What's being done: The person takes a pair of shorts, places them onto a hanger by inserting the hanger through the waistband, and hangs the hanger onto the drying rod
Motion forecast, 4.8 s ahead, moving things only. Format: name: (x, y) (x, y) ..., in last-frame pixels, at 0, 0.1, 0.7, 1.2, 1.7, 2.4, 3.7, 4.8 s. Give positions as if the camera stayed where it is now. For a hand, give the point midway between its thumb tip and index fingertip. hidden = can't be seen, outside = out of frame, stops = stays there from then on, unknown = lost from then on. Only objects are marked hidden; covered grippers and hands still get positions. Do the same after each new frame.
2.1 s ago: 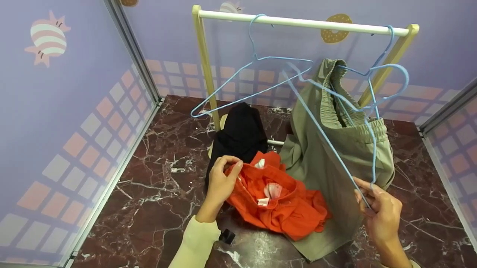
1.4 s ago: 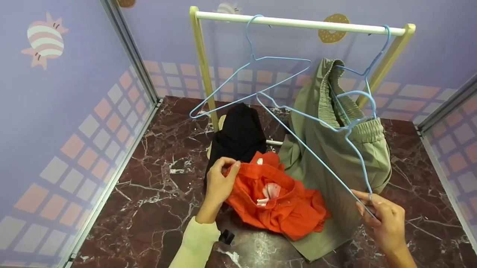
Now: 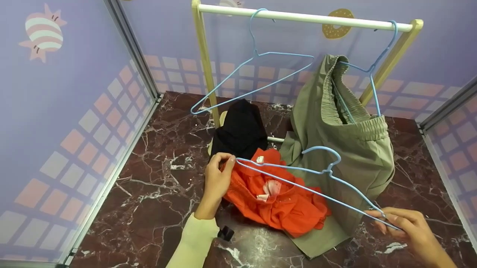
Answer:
blue wire hanger: (317, 181) (316, 182) (301, 189) (297, 189) (293, 188) (288, 188) stops
left hand: (231, 155) (231, 155) (235, 157) (237, 158) (241, 161) (250, 162) (264, 170) (274, 180)
right hand: (375, 210) (374, 211) (362, 214) (355, 212) (354, 212) (347, 208) (343, 205) (346, 202)

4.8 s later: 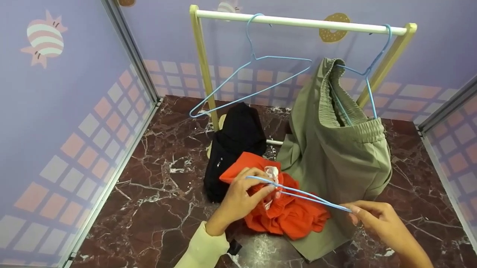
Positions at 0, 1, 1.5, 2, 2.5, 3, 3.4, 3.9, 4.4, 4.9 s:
blue wire hanger: (283, 189) (286, 186) (286, 182) (284, 183) (285, 184) (284, 184) (281, 183) (279, 181) stops
left hand: (272, 183) (269, 179) (267, 177) (267, 178) (266, 178) (266, 178) (262, 178) (262, 178) (261, 178) (258, 176)
right hand: (345, 204) (346, 194) (324, 196) (303, 193) (297, 188) (295, 186) (297, 188) (302, 189) (310, 190) (324, 189)

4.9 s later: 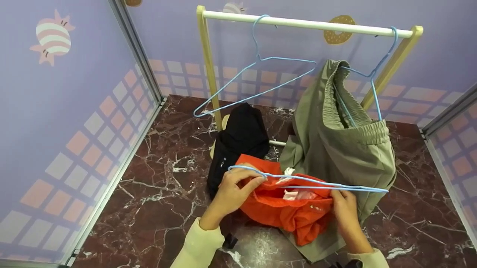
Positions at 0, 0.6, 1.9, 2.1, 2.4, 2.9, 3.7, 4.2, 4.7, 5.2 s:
orange shorts: (287, 205) (292, 204) (295, 206) (295, 206) (294, 206) (289, 208) (284, 210) (281, 210) (278, 211) (273, 215)
right hand: (327, 190) (344, 182) (367, 183) (367, 182) (367, 182) (357, 182) (338, 180) (342, 180) (336, 189) (324, 196)

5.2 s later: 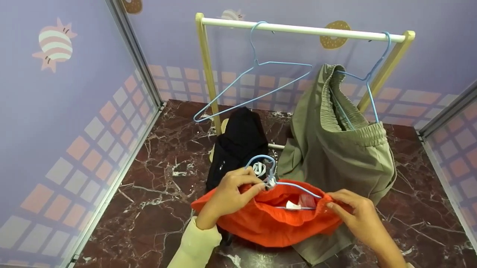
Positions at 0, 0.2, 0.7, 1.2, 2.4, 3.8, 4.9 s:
blue wire hanger: (276, 186) (276, 186) (277, 191) (278, 190) (287, 188) (316, 177) (331, 172)
orange shorts: (272, 217) (272, 219) (274, 226) (277, 225) (283, 221) (298, 211) (300, 206)
left hand: (262, 184) (262, 184) (263, 185) (262, 185) (255, 184) (240, 172) (219, 162)
right hand: (323, 198) (319, 200) (321, 220) (324, 215) (336, 211) (364, 209) (376, 208)

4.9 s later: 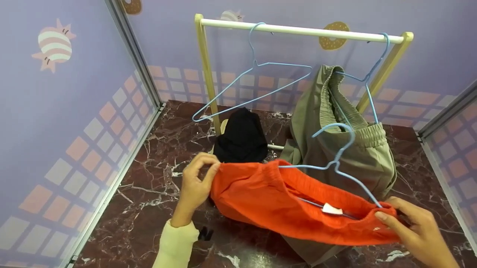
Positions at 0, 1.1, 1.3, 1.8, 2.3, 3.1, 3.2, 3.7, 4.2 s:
blue wire hanger: (329, 173) (335, 164) (342, 159) (359, 148) (389, 134) (368, 114) (367, 110) (362, 91) (351, 82)
orange shorts: (298, 207) (298, 204) (301, 202) (310, 198) (321, 179) (326, 163) (327, 160) (326, 144) (320, 138)
left hand: (218, 162) (222, 159) (225, 159) (234, 164) (238, 166) (252, 171) (251, 172) (236, 177) (241, 187)
right hand: (374, 209) (379, 208) (382, 206) (397, 203) (411, 201) (382, 189) (379, 183) (369, 160) (355, 143)

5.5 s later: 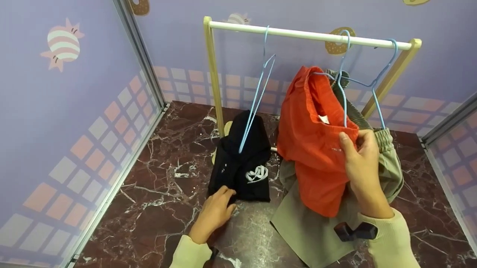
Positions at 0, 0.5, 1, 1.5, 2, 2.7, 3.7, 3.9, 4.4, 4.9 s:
black shorts with white drawstring: (242, 158) (242, 163) (244, 168) (247, 172) (249, 174) (248, 173) (247, 176) (249, 177) (253, 182) (257, 184)
left hand: (233, 196) (233, 194) (237, 190) (241, 185) (247, 178) (262, 179) (272, 183) (271, 182) (264, 183) (258, 185)
right hand: (342, 131) (336, 133) (338, 137) (345, 146) (319, 174) (269, 189) (271, 184) (273, 186) (281, 178) (289, 175)

